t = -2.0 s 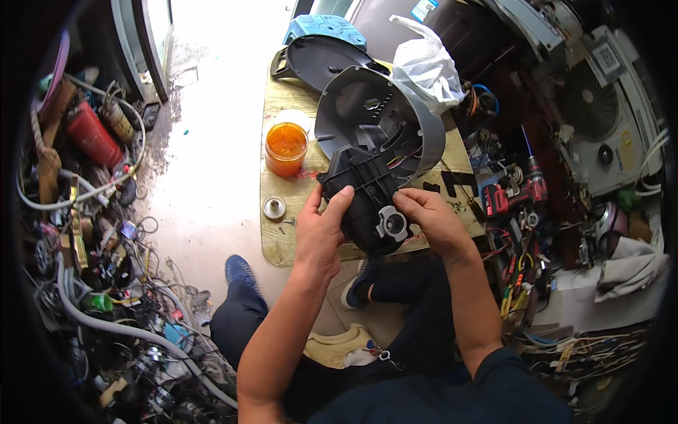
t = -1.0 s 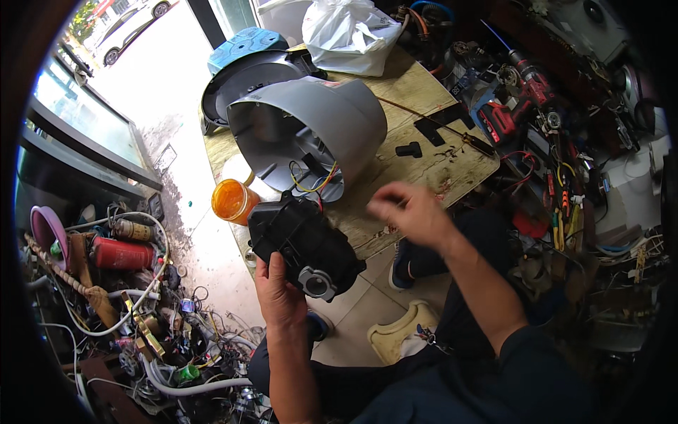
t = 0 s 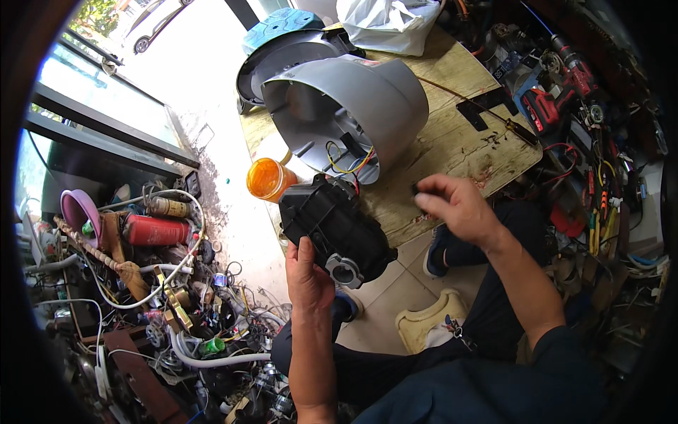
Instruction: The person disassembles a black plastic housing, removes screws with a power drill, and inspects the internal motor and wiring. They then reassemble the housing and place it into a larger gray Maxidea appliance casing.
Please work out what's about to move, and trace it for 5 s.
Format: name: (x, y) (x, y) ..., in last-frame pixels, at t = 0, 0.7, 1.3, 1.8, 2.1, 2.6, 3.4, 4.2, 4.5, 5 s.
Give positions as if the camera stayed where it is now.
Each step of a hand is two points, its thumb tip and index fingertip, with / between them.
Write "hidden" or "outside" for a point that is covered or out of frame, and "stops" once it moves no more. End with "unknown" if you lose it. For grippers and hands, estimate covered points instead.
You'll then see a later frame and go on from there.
small black plastic clip: (416, 191) (352, 188) (345, 187) (340, 184) (337, 182) (334, 181) (347, 192) (348, 194) (354, 203) (357, 203)
left hand: (302, 238)/(308, 217) (307, 235)/(311, 212) (313, 234)/(314, 211) (312, 232)/(313, 210) (314, 231)/(315, 210) (307, 230)/(312, 209) (305, 230)/(310, 208) (303, 231)/(310, 209) (297, 233)/(307, 211) (307, 236)/(312, 214)
right hand: (417, 201)/(416, 193) (357, 192)/(353, 191) (352, 191)/(349, 186) (346, 186)/(347, 192) (344, 183)/(343, 187) (343, 184)/(338, 181) (354, 197)/(346, 188) (359, 198)/(347, 182) (364, 208)/(357, 199) (361, 210)/(360, 203)

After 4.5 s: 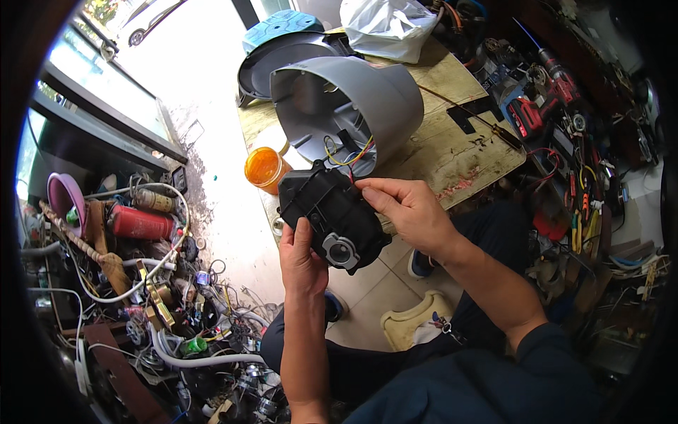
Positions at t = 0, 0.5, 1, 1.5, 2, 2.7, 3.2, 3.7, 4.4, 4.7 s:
black plastic motor housing: (332, 216) (337, 217) (337, 214) (352, 201) (355, 197) (358, 193) (356, 197) (351, 198) (346, 207) (347, 205)
small black plastic clip: hidden hidden hidden (315, 246) hidden hidden (297, 218) (296, 216) stops
left hand: (296, 218)/(305, 199) (307, 221)/(310, 203) (318, 214)/(310, 194) (274, 230)/(272, 228) (335, 226)/(326, 228) (325, 232)/(318, 224) (296, 214)/(297, 206) (293, 211)/(295, 204) (293, 216)/(291, 202) (289, 216)/(285, 200)
right hand: (364, 193)/(356, 187) (362, 196)/(359, 190) (351, 208)/(347, 201) (371, 182)/(371, 192) (379, 179)/(375, 188) (384, 174)/(376, 183) (376, 180)/(368, 187) (374, 185)/(368, 189) (368, 192)/(360, 193) (368, 191)/(359, 191)

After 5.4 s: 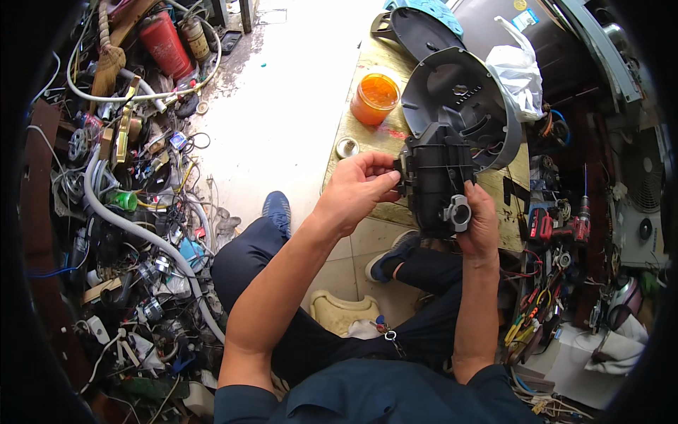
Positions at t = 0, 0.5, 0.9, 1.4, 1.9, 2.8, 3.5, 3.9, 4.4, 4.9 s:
left hand: (397, 173)/(399, 164) (396, 169)/(396, 162) (403, 185)/(399, 161) (399, 186)/(396, 158) (394, 182)/(392, 156) (400, 186)/(398, 160) (401, 179)/(410, 172) (420, 169)/(421, 156) (441, 172)/(430, 156) (443, 173)/(416, 153)
right hand: (467, 183)/(455, 180) (463, 178)/(452, 180) (463, 181)/(451, 181) (461, 184)/(446, 178) (460, 185)/(444, 179) (460, 188)/(447, 182) (464, 189)/(452, 182) (465, 191)/(452, 183) (464, 187)/(451, 182) (359, 233)/(363, 213)

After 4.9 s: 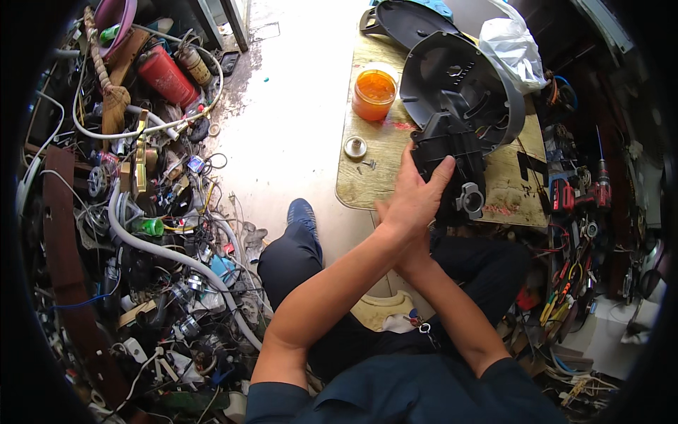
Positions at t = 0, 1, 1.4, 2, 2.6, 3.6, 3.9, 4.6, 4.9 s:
left hand: (451, 157)/(425, 141) (446, 154)/(435, 139) (441, 155)/(435, 143) (438, 153)/(436, 143) (442, 154)/(436, 143) (440, 152)/(438, 142) (443, 155)/(436, 143) (449, 155)/(435, 140) (449, 156)/(420, 143)
right hand: (382, 227)/(383, 208) (445, 244)/(448, 237) (489, 227)/(490, 220) (485, 226)/(487, 219) (482, 223)/(488, 220) (485, 223)/(488, 214) (482, 224)/(487, 218) (445, 244)/(457, 234) (377, 207)/(382, 188)

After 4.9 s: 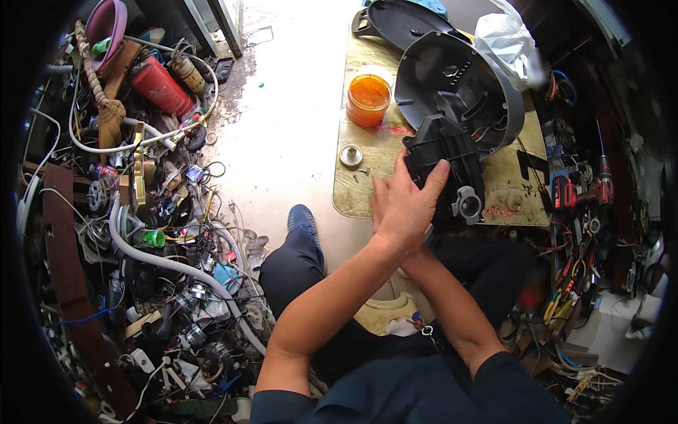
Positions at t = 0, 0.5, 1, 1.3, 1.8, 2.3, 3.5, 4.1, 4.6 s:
small metal screw: (363, 171) (435, 177) (524, 189) (474, 129) hidden hidden hidden hidden hidden
left hand: (439, 164)/(410, 150) (437, 166)/(411, 151) (436, 167)/(422, 150) (438, 171)/(424, 153) (440, 172)/(422, 152) (444, 173)/(422, 152) (448, 174)/(422, 151) stops
right hand: (370, 216)/(374, 197) (371, 206)/(376, 189) (516, 197)/(518, 194) (475, 136)/(475, 130) (474, 132)/(470, 132) (470, 132)/(477, 131) (468, 126)/(481, 135) stops

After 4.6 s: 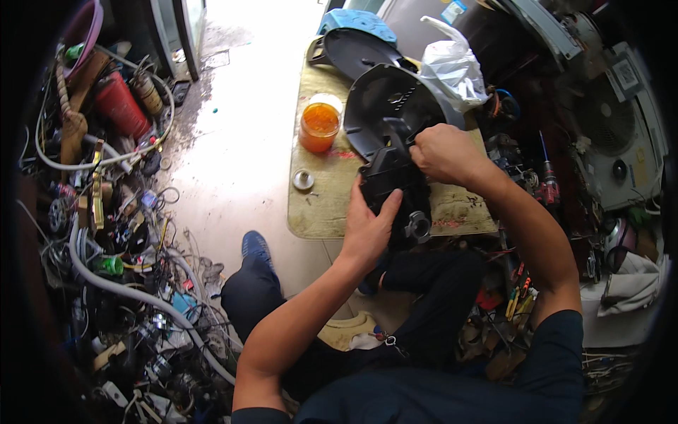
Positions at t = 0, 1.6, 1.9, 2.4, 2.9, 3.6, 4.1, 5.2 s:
black plastic motor housing: (398, 193) (401, 187) (398, 188) (385, 190) (377, 190) (375, 190) (362, 181) (400, 169)
small metal screw: (312, 195) (386, 294) hidden hidden hidden hidden hidden hidden
small metal screw: (307, 201) (307, 201) (307, 201) (307, 201) (307, 201) (307, 201) (307, 201) (362, 212)
left hand: (400, 191)/(374, 171) (400, 187)/(373, 171) (398, 189)/(370, 173) (404, 192)/(370, 170) (402, 192)/(369, 169) (403, 193)/(371, 166) (407, 195)/(379, 168) (417, 213)/(399, 178)
right hand: (414, 148)/(429, 155) (391, 292)/(390, 287) (442, 226)/(440, 221) (381, 167)/(377, 153) (373, 168)/(372, 157) (373, 167)/(378, 162) (362, 164)/(364, 157) (303, 207)/(308, 202)

